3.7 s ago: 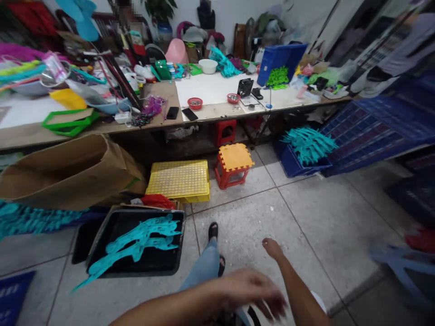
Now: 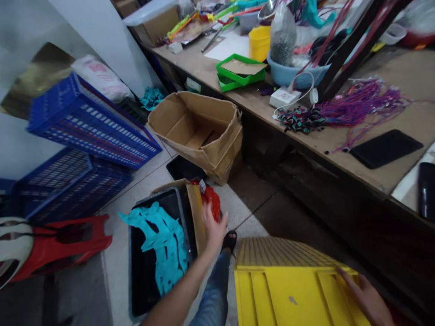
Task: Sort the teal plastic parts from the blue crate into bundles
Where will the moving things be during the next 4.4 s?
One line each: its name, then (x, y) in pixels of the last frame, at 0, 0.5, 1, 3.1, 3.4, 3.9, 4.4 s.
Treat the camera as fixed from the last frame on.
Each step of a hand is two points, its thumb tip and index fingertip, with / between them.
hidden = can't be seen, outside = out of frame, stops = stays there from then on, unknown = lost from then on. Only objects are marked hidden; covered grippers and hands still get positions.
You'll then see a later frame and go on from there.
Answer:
yellow plastic crate: (294, 288) (288, 268) (297, 289) (292, 286) (292, 286) (292, 286) (312, 322)
large open brown cardboard box: (197, 133) (193, 129) hidden (170, 171) stops
taped cardboard box with blue labels: hidden hidden (211, 148) (219, 155) (245, 192) (251, 191) (251, 191)
left hand: (227, 215)/(214, 205) (187, 140)/(180, 145) unknown
right hand: (343, 272)/(344, 277) (296, 230)/(298, 223) (250, 233)/(249, 229) (236, 152)/(245, 146) (242, 160)/(254, 154) (326, 232)/(336, 230) outside

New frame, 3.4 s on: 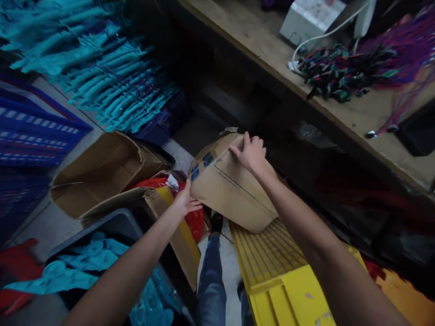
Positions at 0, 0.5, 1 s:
yellow plastic crate: (296, 281) (296, 281) (321, 314)
taped cardboard box with blue labels: (232, 184) (236, 175) (236, 175)
right hand: (230, 148)/(244, 135) (330, 223)/(336, 215) (370, 297)/(359, 297)

